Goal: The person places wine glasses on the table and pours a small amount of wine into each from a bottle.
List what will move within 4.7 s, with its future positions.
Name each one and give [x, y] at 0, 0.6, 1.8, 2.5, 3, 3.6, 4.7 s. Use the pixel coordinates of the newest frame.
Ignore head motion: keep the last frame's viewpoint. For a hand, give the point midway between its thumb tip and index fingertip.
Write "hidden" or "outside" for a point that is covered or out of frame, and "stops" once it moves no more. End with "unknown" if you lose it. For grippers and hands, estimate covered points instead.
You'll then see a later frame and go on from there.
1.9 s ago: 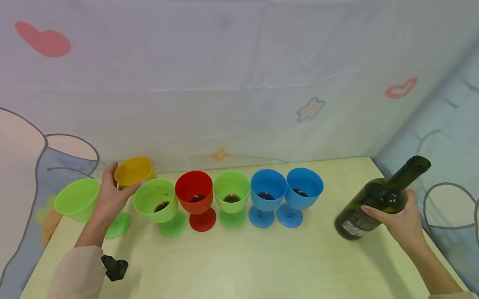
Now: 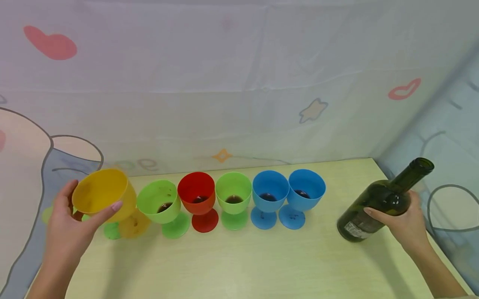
yellow plastic goblet: [108, 198] [123, 218] [203, 231] [224, 228] [237, 224] [244, 226] [246, 226]
dark green wine bottle: [379, 204] [377, 205] [358, 207] [335, 218] [336, 226] [343, 224] [350, 214]
left hand: [104, 189] [121, 206] [205, 221] [226, 220] [236, 218] [245, 220] [246, 221]
right hand: [374, 196] [370, 196] [346, 202] [328, 216] [321, 221] [316, 221] [317, 211]

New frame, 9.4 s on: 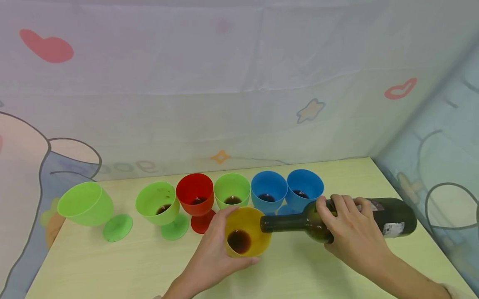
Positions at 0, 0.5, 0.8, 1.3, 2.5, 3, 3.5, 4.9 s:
yellow plastic goblet: [247, 233] [245, 234] [234, 237] [208, 243] [149, 249] [124, 247] [113, 236] [118, 222]
dark green wine bottle: [343, 220] [338, 224] [338, 223] [337, 207] [360, 201] [363, 201] stops
left hand: [247, 225] [245, 226] [235, 228] [211, 234] [150, 237] [124, 233] [111, 222] [116, 212]
right hand: [315, 217] [316, 219] [319, 218] [332, 205] [352, 189] [356, 189] [358, 189] [359, 191]

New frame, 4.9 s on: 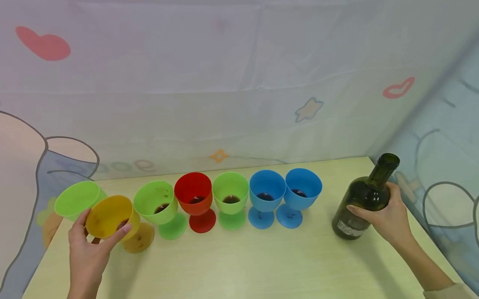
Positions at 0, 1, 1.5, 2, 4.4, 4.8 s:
yellow plastic goblet: [116, 221] [117, 213] [118, 209] [118, 208] stops
green plastic goblet: [80, 201] [80, 201] [80, 201] [80, 201] [74, 210] [70, 221]
left hand: [114, 211] [115, 207] [115, 205] [111, 207] [73, 202] [67, 208]

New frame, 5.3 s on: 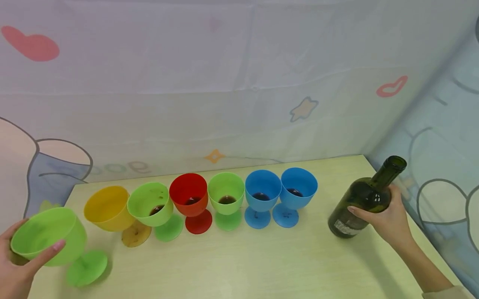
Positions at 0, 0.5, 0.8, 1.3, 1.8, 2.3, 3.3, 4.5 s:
green plastic goblet: [54, 239] [67, 245] [86, 246] [125, 239] [162, 231] [188, 228] [209, 228] [216, 225]
dark green wine bottle: [364, 202] [364, 201] [364, 201] [363, 201] [360, 201] [358, 201] [355, 202] [350, 203]
left hand: [55, 226] [74, 228] [89, 231] [126, 225] [163, 218] [188, 217] [211, 217] [218, 216]
right hand: [357, 193] [358, 192] [357, 193] [355, 193] [353, 192] [350, 193] [346, 195] [339, 196]

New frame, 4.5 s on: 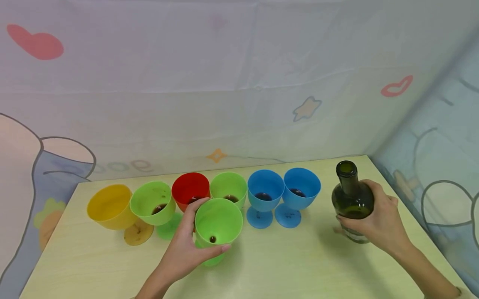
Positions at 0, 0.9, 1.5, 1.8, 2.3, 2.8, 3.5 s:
green plastic goblet: [219, 225] [226, 223] [235, 222] [236, 222] [238, 223] [240, 223] hidden
dark green wine bottle: [353, 203] [333, 206] [334, 211] [336, 209] [343, 204] [345, 199] hidden
left hand: [220, 216] [226, 215] [235, 215] [237, 214] unknown
right hand: [342, 197] [319, 203] [310, 207] [309, 206] [311, 200] [312, 197] unknown

